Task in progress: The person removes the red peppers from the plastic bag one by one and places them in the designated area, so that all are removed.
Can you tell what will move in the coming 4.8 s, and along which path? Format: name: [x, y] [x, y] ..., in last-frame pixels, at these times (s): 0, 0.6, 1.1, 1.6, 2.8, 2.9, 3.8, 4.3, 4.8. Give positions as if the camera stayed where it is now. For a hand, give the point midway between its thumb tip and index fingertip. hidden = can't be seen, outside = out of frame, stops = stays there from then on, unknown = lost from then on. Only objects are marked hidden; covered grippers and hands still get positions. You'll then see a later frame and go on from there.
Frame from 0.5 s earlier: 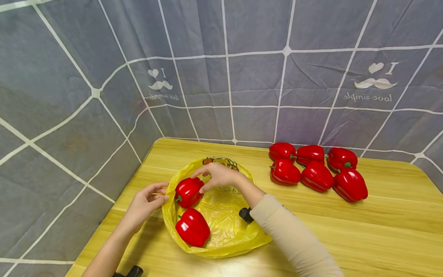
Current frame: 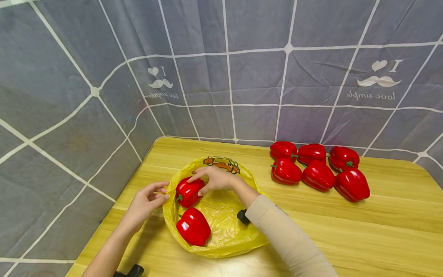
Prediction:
red bell pepper: [190, 192] [189, 193] [189, 194] [193, 192] [228, 172] [233, 171] [282, 178] [294, 187] [297, 195]
right hand: [192, 188] [189, 193] [188, 195] [191, 193] [228, 172] [234, 171] [285, 181] [297, 189] [298, 197]

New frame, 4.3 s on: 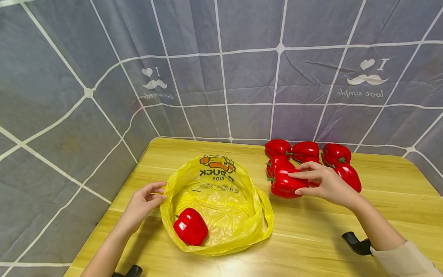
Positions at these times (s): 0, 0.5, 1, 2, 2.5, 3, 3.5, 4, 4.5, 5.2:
red bell pepper: [289, 183] [291, 191] stops
right hand: [291, 185] [292, 194] [292, 195] [291, 193] [292, 192] [281, 191] [243, 200] [206, 212] [187, 216] [182, 222]

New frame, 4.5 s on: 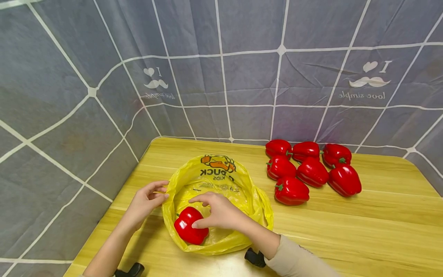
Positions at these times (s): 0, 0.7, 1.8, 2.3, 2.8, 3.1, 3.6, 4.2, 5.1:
red bell pepper: [192, 225] [192, 225] [195, 221] [204, 216] [215, 209] [222, 203] [240, 195] [258, 187] [299, 186]
right hand: [188, 215] [183, 220] [187, 216] [197, 211] [209, 202] [216, 196] [235, 187] [257, 178] [298, 177]

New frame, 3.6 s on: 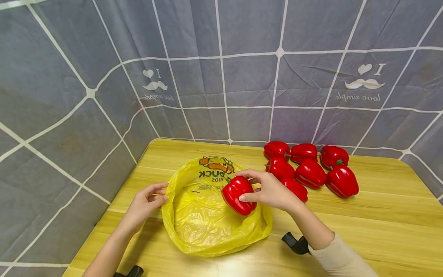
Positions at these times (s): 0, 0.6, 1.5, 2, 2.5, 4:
red bell pepper: [239, 195] [257, 188] [298, 186] [323, 191] [333, 198] [331, 199]
right hand: [234, 188] [257, 179] [297, 177] [320, 182] [328, 191] [326, 192]

